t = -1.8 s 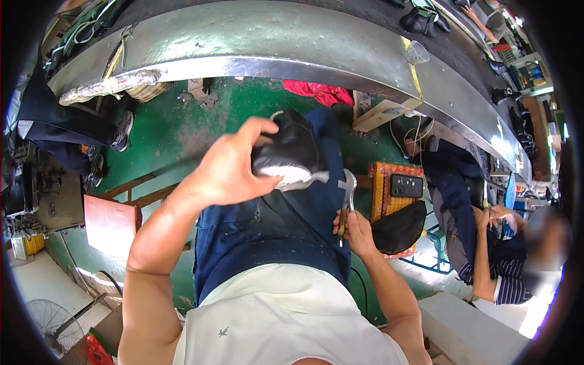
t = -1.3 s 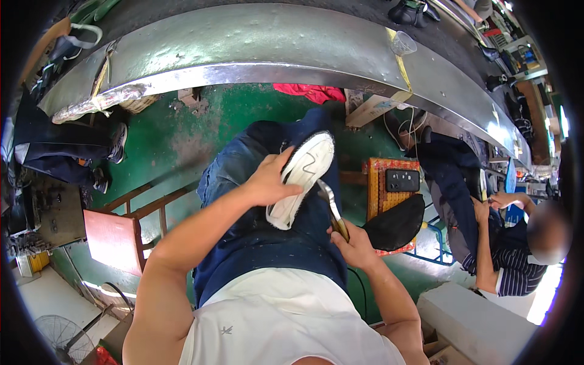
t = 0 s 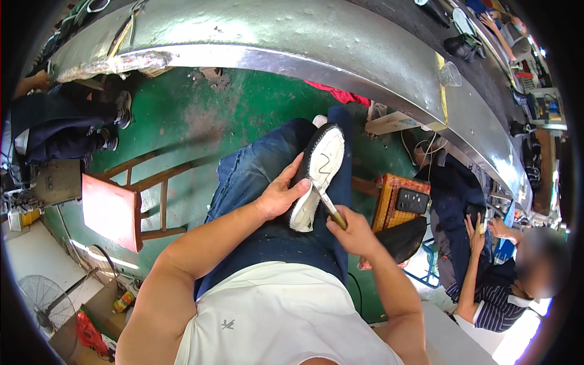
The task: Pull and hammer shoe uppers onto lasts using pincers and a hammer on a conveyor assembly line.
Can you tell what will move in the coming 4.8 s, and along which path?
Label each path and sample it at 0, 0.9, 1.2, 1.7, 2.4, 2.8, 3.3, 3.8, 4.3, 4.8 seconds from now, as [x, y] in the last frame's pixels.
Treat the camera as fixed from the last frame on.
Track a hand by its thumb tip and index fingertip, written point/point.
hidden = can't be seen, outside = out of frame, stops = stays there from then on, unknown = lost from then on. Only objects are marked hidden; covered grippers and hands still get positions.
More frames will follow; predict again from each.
black ankle boot on green last: [316, 175] [318, 175] [321, 175] [319, 172] [320, 177] [320, 175] [317, 177] [314, 174] [337, 99] [333, 86]
metal lasting pincers: [329, 206] [339, 185] [344, 182] [328, 188] [345, 164] [335, 178] [331, 193] [340, 212] [333, 212] [315, 234]
left hand: [309, 181]/[303, 155] [313, 186]/[303, 154] [314, 188]/[303, 155] [310, 188]/[307, 155] [312, 187]/[325, 162] [312, 184]/[298, 151] [304, 211]/[294, 164] [314, 169]/[304, 152] [292, 68]/[337, 88] [290, 61]/[344, 80]
right hand: [330, 225]/[332, 215] [341, 207]/[335, 205] [352, 208]/[351, 204] [323, 207]/[323, 208] [356, 180]/[349, 189] [338, 194]/[340, 191] [335, 209]/[340, 203] [341, 223]/[333, 226] [333, 232]/[338, 231] [336, 211]/[346, 191]

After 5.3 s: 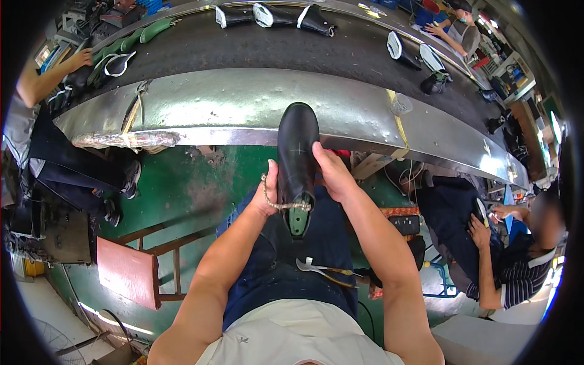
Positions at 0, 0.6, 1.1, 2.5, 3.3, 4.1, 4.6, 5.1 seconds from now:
black ankle boot on green last: [297, 164] [297, 173] [280, 224] [263, 228] [264, 239] [257, 234] [267, 212] [389, 57]
left hand: [267, 157]/[302, 161] [269, 163]/[298, 170] [279, 214]/[277, 205] [234, 218]/[249, 196] [234, 228]/[259, 215] [234, 219]/[252, 210] [225, 186]/[252, 171] [281, 122]/[277, 107]
right hand: [315, 143]/[306, 154] [307, 150]/[297, 158] [287, 214]/[286, 211] [285, 256]/[285, 227] [282, 213]/[262, 211] [280, 238]/[281, 213] [313, 235]/[281, 232] [407, 62]/[401, 65]

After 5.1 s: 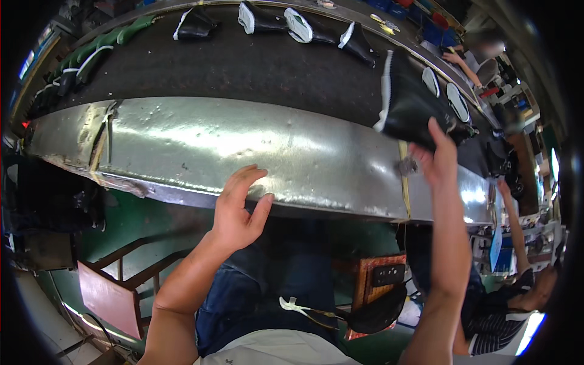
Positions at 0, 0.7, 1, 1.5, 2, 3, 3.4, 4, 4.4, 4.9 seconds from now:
black ankle boot on green last: [411, 102] [431, 120] stops
metal lasting pincers: [308, 312] [308, 312] [308, 312] [308, 312] [308, 312] [304, 315] [310, 300] [260, 293] [266, 286] [265, 295]
black ankle boot with loose white edge: [359, 44] [366, 45] [364, 43] [386, 62] [306, 212] [278, 289] [244, 295] [239, 293] [240, 295] [243, 296]
left hand: [267, 196]/[264, 174] [273, 195]/[269, 178] [273, 196]/[268, 182] [269, 195]/[263, 179] [220, 234]/[231, 196] [307, 294]/[313, 265] [239, 301]/[230, 261] [223, 285]/[222, 256] [226, 286]/[224, 262] [229, 289]/[225, 265]
right hand: [434, 122]/[425, 120] [371, 56]/[384, 51] [353, 43]/[374, 41] [403, 60]/[404, 60] [382, 185]/[373, 174] [311, 339]/[315, 318] [305, 335]/[302, 326] [264, 326]/[254, 321] [267, 314]/[267, 308] [272, 323]/[275, 309]

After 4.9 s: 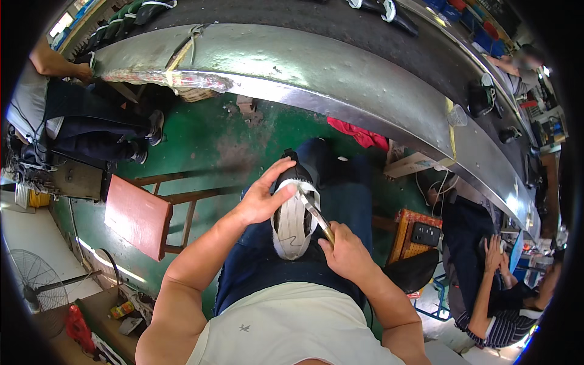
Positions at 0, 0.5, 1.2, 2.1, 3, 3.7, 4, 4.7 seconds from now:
metal lasting pincers: [317, 215] [323, 191] [301, 204] [341, 186] [353, 207] [343, 243] [339, 240] [358, 240]
black ankle boot with loose white edge: [295, 213] [294, 210] [255, 205] [270, 223] [328, 217] [336, 221] [333, 221] [341, 222]
left hand: [292, 188]/[293, 164] [292, 185]/[291, 160] [231, 197]/[240, 176] [244, 242]/[262, 194] [321, 202]/[319, 198] [327, 244]/[318, 204] [325, 247]/[317, 204] [335, 245]/[320, 203]
right hand: [325, 239]/[330, 224] [326, 217]/[326, 216] [296, 237]/[296, 226] [326, 223]/[329, 210] [336, 220]/[340, 217] [361, 260]/[364, 239] [364, 255]/[363, 236] [365, 261]/[367, 244]

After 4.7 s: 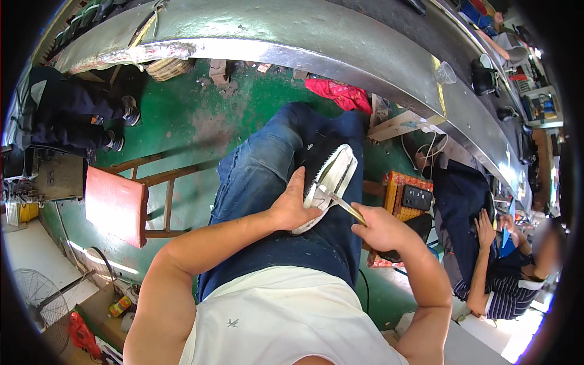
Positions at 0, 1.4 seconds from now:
metal lasting pincers: [344, 205] [339, 182]
left hand: [319, 212]/[299, 167] [307, 180]/[311, 157]
right hand: [353, 227]/[354, 209] [347, 203]/[348, 203]

